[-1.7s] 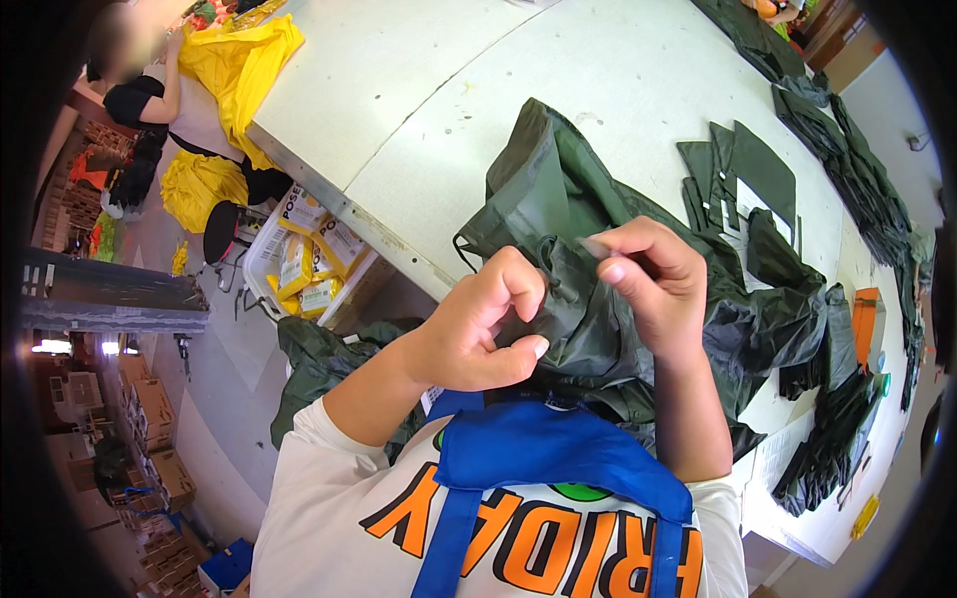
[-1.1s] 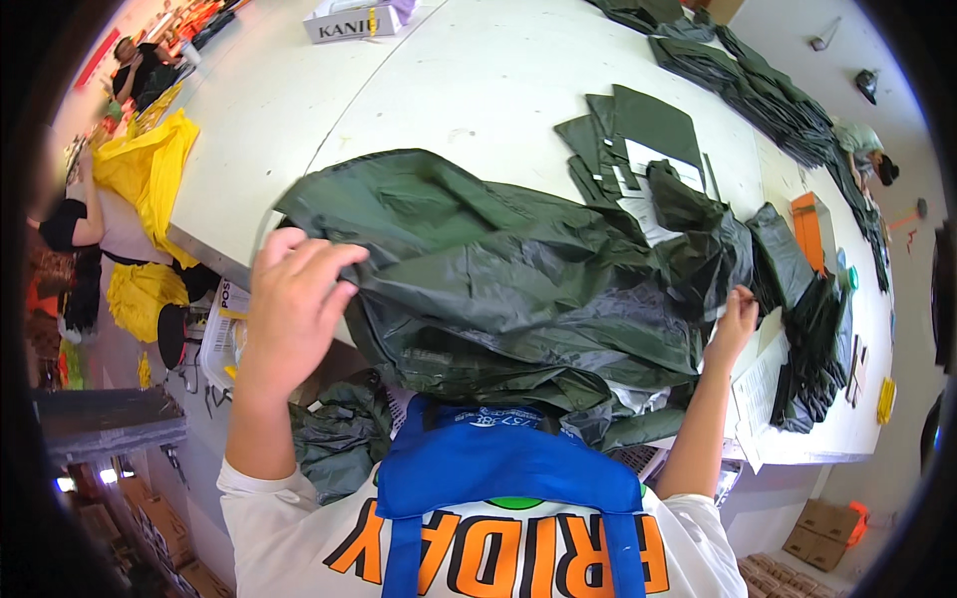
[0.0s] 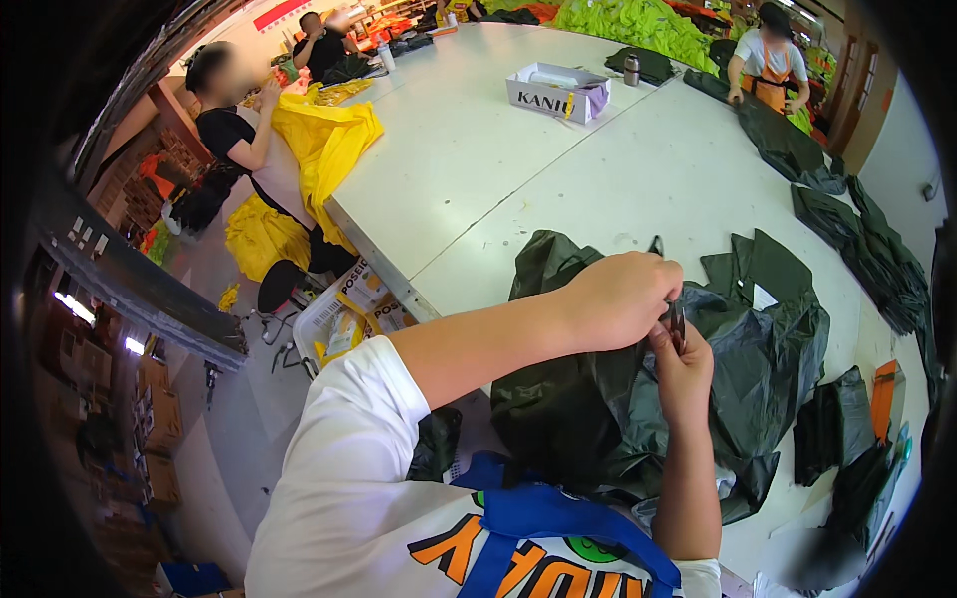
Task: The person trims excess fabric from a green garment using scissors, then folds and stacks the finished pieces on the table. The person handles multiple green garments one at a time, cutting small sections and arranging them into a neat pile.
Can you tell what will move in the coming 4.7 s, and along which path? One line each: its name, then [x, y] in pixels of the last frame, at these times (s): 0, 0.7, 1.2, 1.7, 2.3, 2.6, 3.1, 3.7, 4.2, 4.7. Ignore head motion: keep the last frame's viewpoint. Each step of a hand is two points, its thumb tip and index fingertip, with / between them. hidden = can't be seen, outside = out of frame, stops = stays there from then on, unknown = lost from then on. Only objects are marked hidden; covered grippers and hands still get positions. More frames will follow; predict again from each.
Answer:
dark green rain jacket: [643, 374] [680, 353] [656, 412] [639, 410] [645, 424] [634, 431] [637, 415] [639, 421] [661, 429] [685, 437]
small thread snips: [677, 323] [775, 508] [740, 495] [710, 482] [770, 492] [723, 475] [615, 429] [616, 430] hidden hidden
left hand: [661, 304]/[664, 297] [478, 81]/[481, 75] [591, 368]/[607, 350] [617, 426]/[617, 420] [557, 409]/[558, 398] [484, 384]/[485, 377] [502, 383]/[507, 380] [492, 389]/[497, 385] [472, 317]/[472, 314] [693, 478]/[712, 467]
right hand: [654, 323]/[652, 339] [763, 508]/[761, 517] [711, 486]/[718, 481] [695, 491]/[699, 498] [755, 498]/[760, 502] [713, 469]/[717, 466] [605, 439]/[611, 433] [603, 437]/[612, 435] [750, 499]/[765, 504] [762, 515]/[755, 525]

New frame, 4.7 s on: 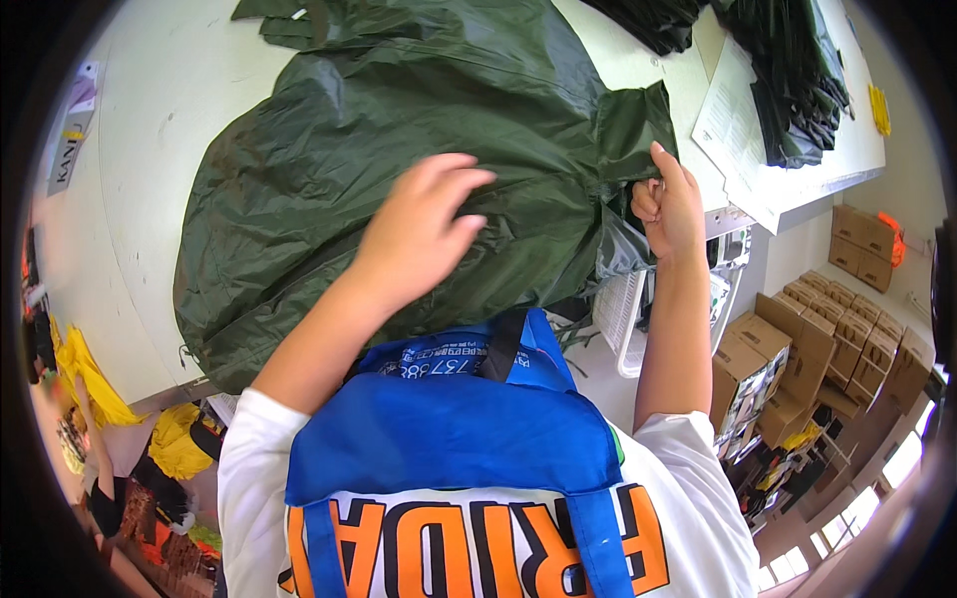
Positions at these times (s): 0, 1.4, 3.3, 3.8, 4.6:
dark green rain jacket: [411, 172] [372, 179] [161, 472] [88, 294] hidden
left hand: [468, 222]/[478, 180] [229, 170]/[202, 165] unknown
right hand: [652, 147]/[655, 166] outside unknown

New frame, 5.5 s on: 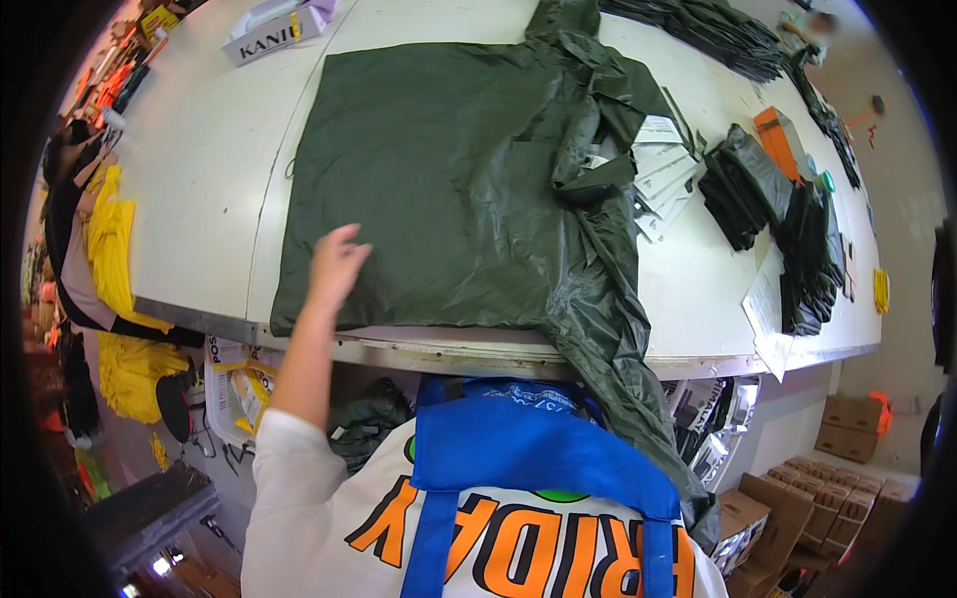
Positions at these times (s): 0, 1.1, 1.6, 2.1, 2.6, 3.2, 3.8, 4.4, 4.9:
dark green rain jacket: [471, 187] [540, 182] [519, 205] [489, 216] [450, 198] [409, 239] [499, 187] [516, 194] [480, 202]
small thread snips: hidden [638, 230] [685, 229] [612, 233] [398, 260] [374, 319] hidden hidden hidden
left hand: [368, 248]/[358, 230] [574, 321]/[580, 306] [525, 382]/[519, 359] [444, 354]/[440, 348] [407, 321]/[382, 318] [385, 346]/[346, 318] [315, 295]/[315, 286] [288, 309]/[290, 297] [297, 278]/[293, 265]
right hand: [652, 315]/[663, 296] [556, 277]/[544, 250] [684, 243]/[675, 232] [681, 216]/[687, 202] [449, 255]/[449, 260] [466, 282]/[458, 257] [571, 276]/[574, 256] [691, 239]/[687, 211] [676, 220]/[675, 208]

